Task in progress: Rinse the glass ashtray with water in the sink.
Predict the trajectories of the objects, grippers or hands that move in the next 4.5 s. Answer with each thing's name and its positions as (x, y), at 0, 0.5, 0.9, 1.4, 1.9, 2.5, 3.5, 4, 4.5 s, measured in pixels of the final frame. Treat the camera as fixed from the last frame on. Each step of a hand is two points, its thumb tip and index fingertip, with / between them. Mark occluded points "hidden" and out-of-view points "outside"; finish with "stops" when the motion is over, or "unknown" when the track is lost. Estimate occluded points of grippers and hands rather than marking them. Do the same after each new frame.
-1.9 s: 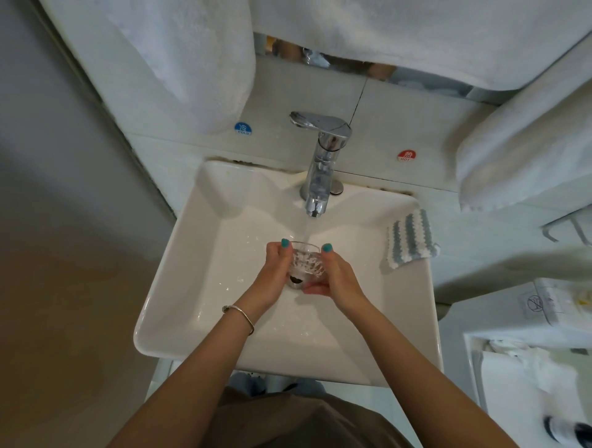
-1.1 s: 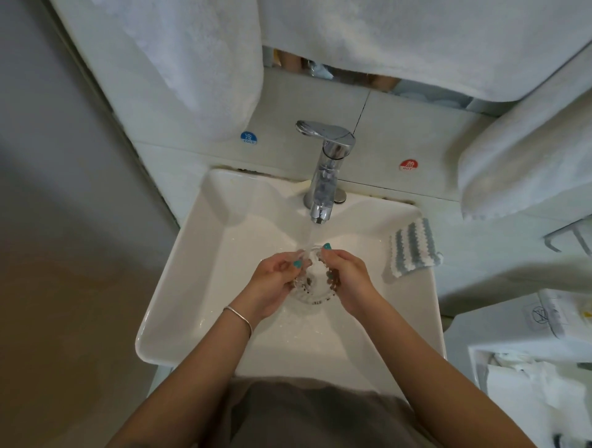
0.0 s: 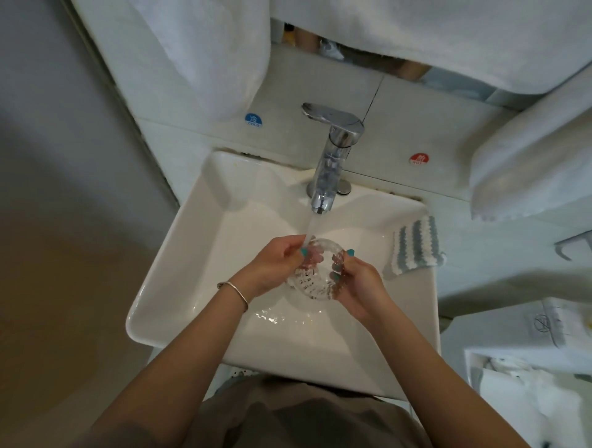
clear glass ashtray: (317, 269) (308, 264) (303, 272) (279, 254) (277, 262) (293, 265) (283, 263) (282, 254) (307, 260)
left hand: (311, 253)/(323, 246) (294, 247)/(297, 239) (293, 244)/(300, 245) (251, 242)/(262, 249) (253, 250)/(264, 245) (269, 252)/(279, 247) (254, 252)/(268, 252) (259, 253)/(271, 245) (304, 278)/(289, 249)
right hand: (337, 265)/(326, 263) (326, 256)/(312, 257) (308, 249)/(303, 263) (294, 258)/(285, 241) (293, 254)/(285, 248) (297, 257)/(299, 246) (297, 242)/(291, 254) (291, 267)/(286, 250) (310, 273)/(311, 251)

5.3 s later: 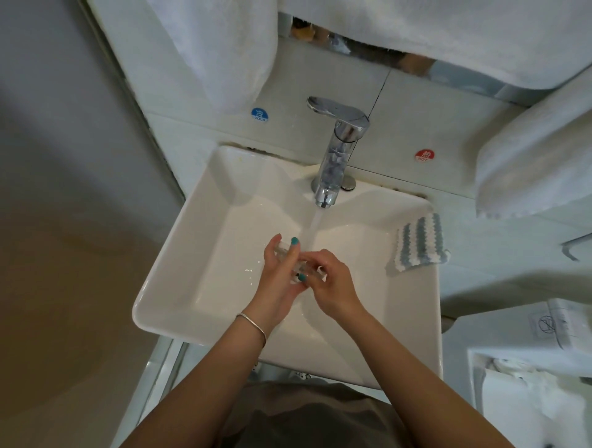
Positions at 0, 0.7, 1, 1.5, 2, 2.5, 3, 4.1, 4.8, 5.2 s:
clear glass ashtray: (299, 265) (297, 260) (302, 264) (293, 264) (294, 266) (296, 255) (319, 264) (291, 258) (295, 254) (295, 256)
left hand: (301, 244)/(287, 233) (297, 268)/(288, 231) (303, 274)/(294, 237) (277, 248)/(275, 258) (277, 257)/(282, 254) (270, 250)/(278, 249) (295, 264)/(304, 259) (280, 277)/(292, 286) (273, 254)/(278, 259) (279, 256)/(283, 250)
right hand: (303, 273)/(295, 259) (305, 263)/(298, 256) (299, 263)/(306, 249) (313, 248)/(308, 252) (287, 240)/(296, 248) (315, 257)/(311, 257) (336, 270)/(333, 264) (317, 250)/(304, 269) (309, 266)/(302, 267) (317, 247)/(310, 262)

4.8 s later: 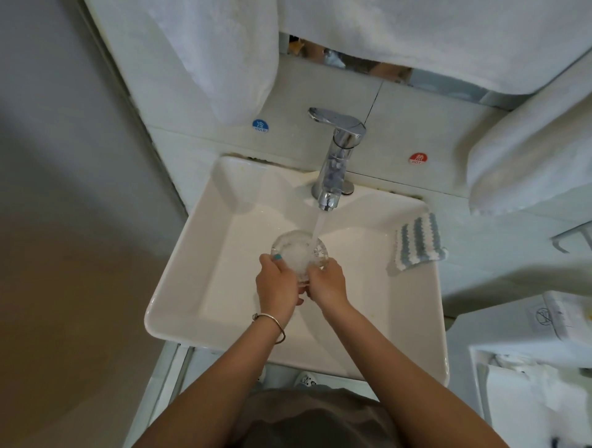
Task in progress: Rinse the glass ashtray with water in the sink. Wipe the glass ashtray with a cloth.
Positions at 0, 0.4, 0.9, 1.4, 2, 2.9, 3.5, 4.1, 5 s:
clear glass ashtray: (299, 258) (299, 260) (300, 259) (303, 254) (282, 245) (263, 218) (279, 239) (335, 278) (349, 271)
grey and white striped cloth: (420, 241) (420, 241) (420, 241) (420, 241) (420, 241) (420, 241) (420, 241) (420, 241) (435, 253)
left hand: (278, 258)/(283, 263) (284, 260)/(287, 254) (291, 271)/(296, 264) (296, 272)/(293, 251) (267, 260)/(274, 235) (250, 233)/(252, 212) (266, 256)/(270, 231) (328, 289)/(336, 261) (344, 270)/(352, 255)
right hand: (313, 269)/(306, 270) (320, 250)/(314, 265) (320, 260)/(316, 267) (324, 251)/(326, 244) (344, 202)/(361, 164) (319, 167)/(328, 115) (335, 222)/(345, 190) (334, 309)/(347, 257) (421, 263)/(425, 257)

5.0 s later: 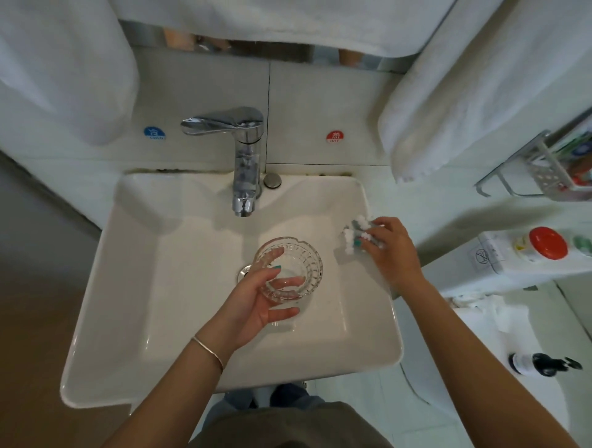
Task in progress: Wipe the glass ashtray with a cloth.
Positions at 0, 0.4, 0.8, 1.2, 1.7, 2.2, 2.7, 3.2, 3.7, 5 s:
clear glass ashtray: (288, 271) (304, 269) (295, 266) (300, 273) (295, 280) (304, 276) (306, 282) (295, 279) (297, 284) (277, 283)
grey and white striped cloth: (362, 236) (349, 250) (306, 278) (304, 286) (286, 289) (294, 276) (288, 298) (269, 308) (263, 298) (252, 312)
left hand: (282, 271)/(289, 253) (290, 252)/(304, 244) (273, 239)/(313, 243) (256, 240)/(319, 243) (279, 248)/(319, 252) (304, 268)/(304, 248) (319, 329)/(300, 238) (311, 324)/(286, 239) (315, 328)/(294, 241) (291, 331)/(270, 242)
right hand: (361, 241)/(365, 233) (345, 235)/(347, 226) (310, 261)/(306, 240) (303, 268)/(310, 244) (289, 270)/(289, 250) (309, 264)/(306, 248) (308, 269)/(297, 254) (295, 279)/(297, 271) (288, 269)/(288, 262) (287, 264)/(281, 253)

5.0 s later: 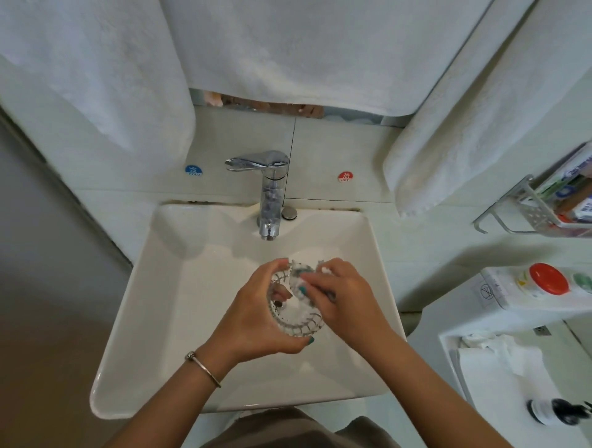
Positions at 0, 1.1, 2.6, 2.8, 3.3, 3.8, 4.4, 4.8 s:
clear glass ashtray: (299, 299) (305, 291) (328, 303) (319, 293) (327, 286) (317, 276) (326, 274) (332, 284)
grey and white striped cloth: (307, 286) (307, 295) (336, 304) (326, 302) (332, 289) (325, 280) (334, 278) (341, 298)
left hand: (312, 344)/(293, 262) (325, 331)/(290, 256) (313, 286)/(323, 277) (298, 286)/(302, 268) (304, 268)/(316, 263) (294, 279)/(298, 273) (301, 264)/(311, 266) (325, 292)/(312, 268)
right hand: (307, 283)/(301, 274) (307, 295)/(298, 279) (329, 283)/(331, 283) (332, 287)/(328, 287) (332, 269)/(331, 274) (327, 278)/(320, 278) (337, 272)/(333, 269) (343, 278)/(340, 279)

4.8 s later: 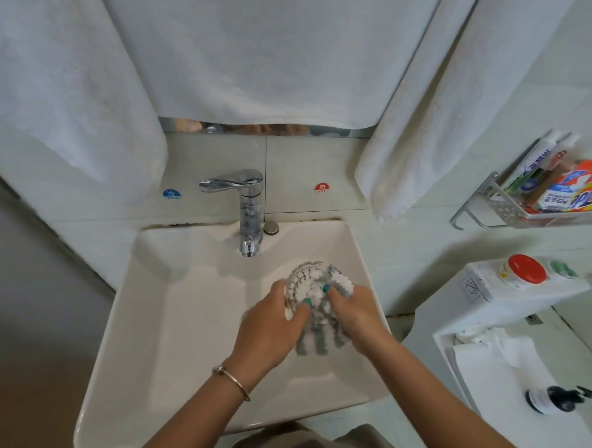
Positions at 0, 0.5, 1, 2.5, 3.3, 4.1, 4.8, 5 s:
clear glass ashtray: (314, 294) (314, 316) (293, 303) (308, 300) (297, 294) (308, 299) (310, 290) (303, 283)
grey and white striped cloth: (326, 307) (330, 326) (315, 306) (338, 291) (367, 252) (318, 262) (331, 264) (322, 265)
left hand: (308, 302)/(295, 279) (328, 353)/(317, 272) (313, 310)/(290, 282) (324, 328)/(301, 264) (310, 327)/(289, 260) (326, 328)/(309, 261) (327, 318)/(313, 253) (324, 310)/(307, 247)
right hand: (326, 287)/(323, 288) (313, 291)/(321, 308) (318, 282)/(300, 283) (325, 291)/(334, 271) (355, 248)/(381, 236) (309, 265)/(308, 245) (318, 266)/(309, 245) (314, 273)/(305, 251)

